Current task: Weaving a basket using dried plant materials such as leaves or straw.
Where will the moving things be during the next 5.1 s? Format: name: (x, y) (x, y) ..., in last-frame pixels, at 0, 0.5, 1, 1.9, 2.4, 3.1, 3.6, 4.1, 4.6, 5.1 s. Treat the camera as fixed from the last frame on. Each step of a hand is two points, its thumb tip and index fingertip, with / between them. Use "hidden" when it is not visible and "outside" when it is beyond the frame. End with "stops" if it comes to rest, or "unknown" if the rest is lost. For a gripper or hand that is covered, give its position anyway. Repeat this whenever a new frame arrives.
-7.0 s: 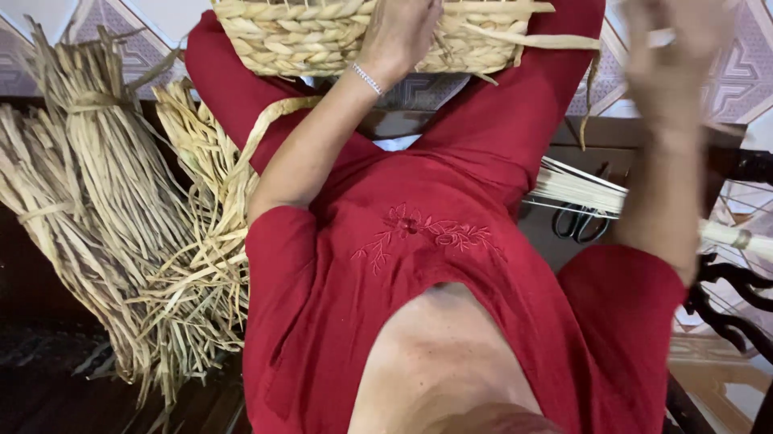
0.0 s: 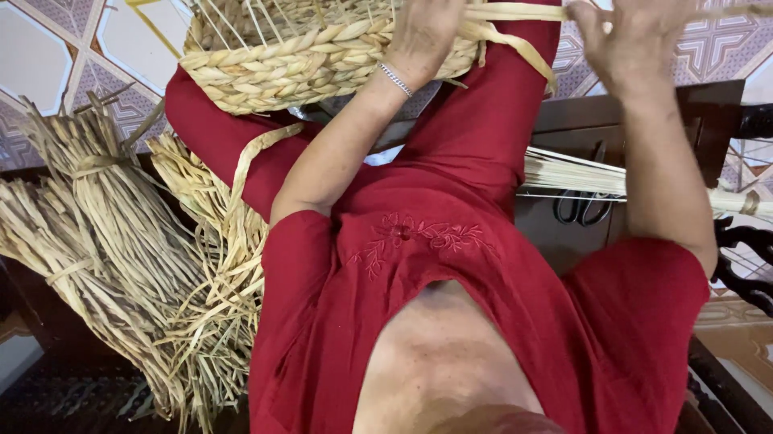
woven straw basket: (326, 42) (326, 43) (325, 35) (327, 31) (321, 34) (313, 31) (370, 76) (367, 73) (349, 71) (340, 84)
left hand: (451, 6)/(451, 1) (469, 32)/(473, 17) outside outside outside outside (251, 86)/(244, 96) (259, 80)/(261, 86) (276, 82)/(272, 90) (301, 97)/(278, 66)
right hand: (585, 16)/outside (578, 15)/(583, 2) outside outside unknown

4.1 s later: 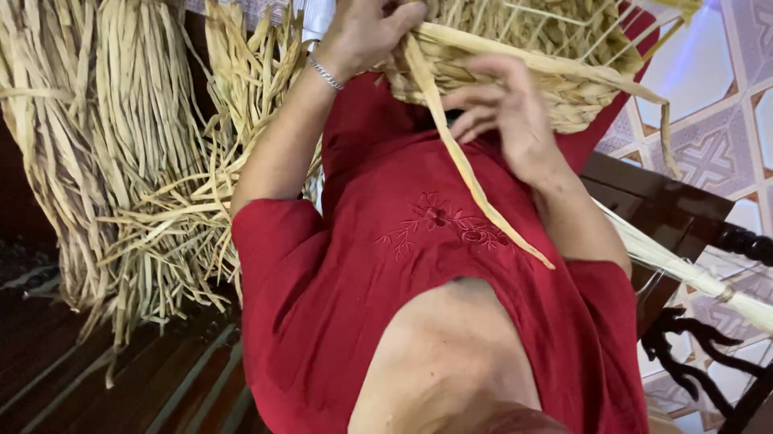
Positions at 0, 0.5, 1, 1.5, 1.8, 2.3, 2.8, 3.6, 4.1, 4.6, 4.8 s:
dried plant strand: hidden hidden hidden hidden hidden (374, 67) (374, 87) (608, 136) (531, 61) hidden hidden
left hand: (420, 7)/(409, 14) (437, 18)/(421, 24) (464, 45)/(475, 3) (457, 35)/(463, 11) (447, 39)/(442, 32) (365, 61)/(348, 51) (351, 104)/(343, 102) (410, 111)/(404, 97) (449, 37)/(443, 27) (443, 63)/(435, 62) (449, 30)/(442, 22)
right hand: (518, 91)/(473, 64) (511, 32)/(518, 32) (537, 41)/(547, 31) (537, 39)/(546, 30) (507, 45)/(531, 37) (590, 75)/(602, 76) (436, 128)/(418, 113) (668, 64)/(651, 67) (555, 72)/(544, 66) (469, 46)/(483, 49) (483, 52)/(486, 34)

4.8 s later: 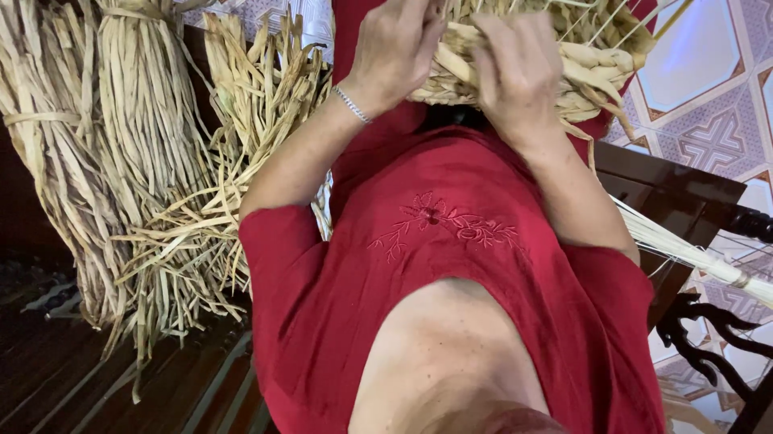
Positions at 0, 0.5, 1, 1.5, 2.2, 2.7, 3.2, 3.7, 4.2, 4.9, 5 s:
left hand: (439, 23)/(431, 16) (454, 35)/(464, 23) (482, 53)/(479, 33) (461, 42)/(460, 39) (483, 40)/(505, 15) (491, 84)/(494, 57) (491, 68)/(484, 61) (504, 33)/(505, 14) (510, 62)/(541, 19) (496, 63)/(505, 41) (500, 72)/(501, 53)
right hand: (474, 45)/(476, 27) (517, 81)/(531, 64) (548, 3)/(556, 24) (510, 41)/(538, 36) (553, 86)/(545, 69) (572, 41)/(566, 37) (523, 49)/(554, 41) (535, 94)/(569, 54) (590, 65)/(582, 48) (552, 40)/(548, 44) (537, 40)/(547, 54)

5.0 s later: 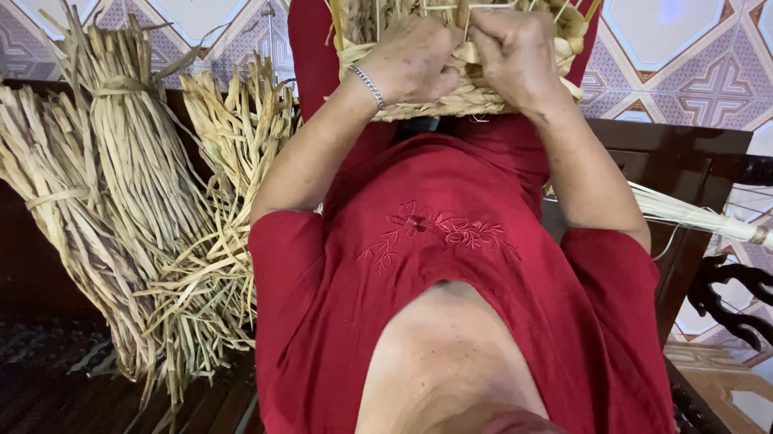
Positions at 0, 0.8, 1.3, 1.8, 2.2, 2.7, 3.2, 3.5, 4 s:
left hand: (450, 65)/(447, 46) (444, 44)/(447, 35) (447, 57)/(459, 32) (456, 52)/(453, 48) (471, 38)/(468, 19) (491, 30)/(501, 11) (477, 85)/(501, 46) (492, 59)/(489, 51) (475, 62)/(479, 50)
right hand: (475, 27)/(488, 38) (512, 37)/(521, 29) (534, 42)/(534, 46) (529, 49)/(523, 61) (648, 70)/(636, 69) (517, 96)/(539, 87) (536, 50)/(552, 47) (557, 31)/(556, 37) (528, 42)/(550, 32)

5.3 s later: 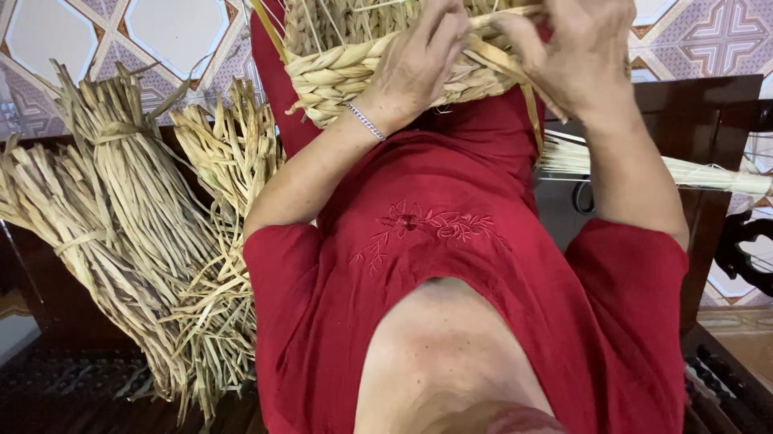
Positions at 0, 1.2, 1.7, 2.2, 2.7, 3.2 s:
woven straw basket: (411, 54) (413, 59) (429, 42) (357, 75) (369, 68) (370, 65)
dried plant strand: hidden hidden hidden (379, 136) (404, 90) (431, 38)
right hand: (528, 15)/(534, 6) (523, 34)/(534, 37) (558, 13)/(562, 12) (411, 132)/(400, 112) (679, 37)/(675, 10) (448, 38)/(449, 34)

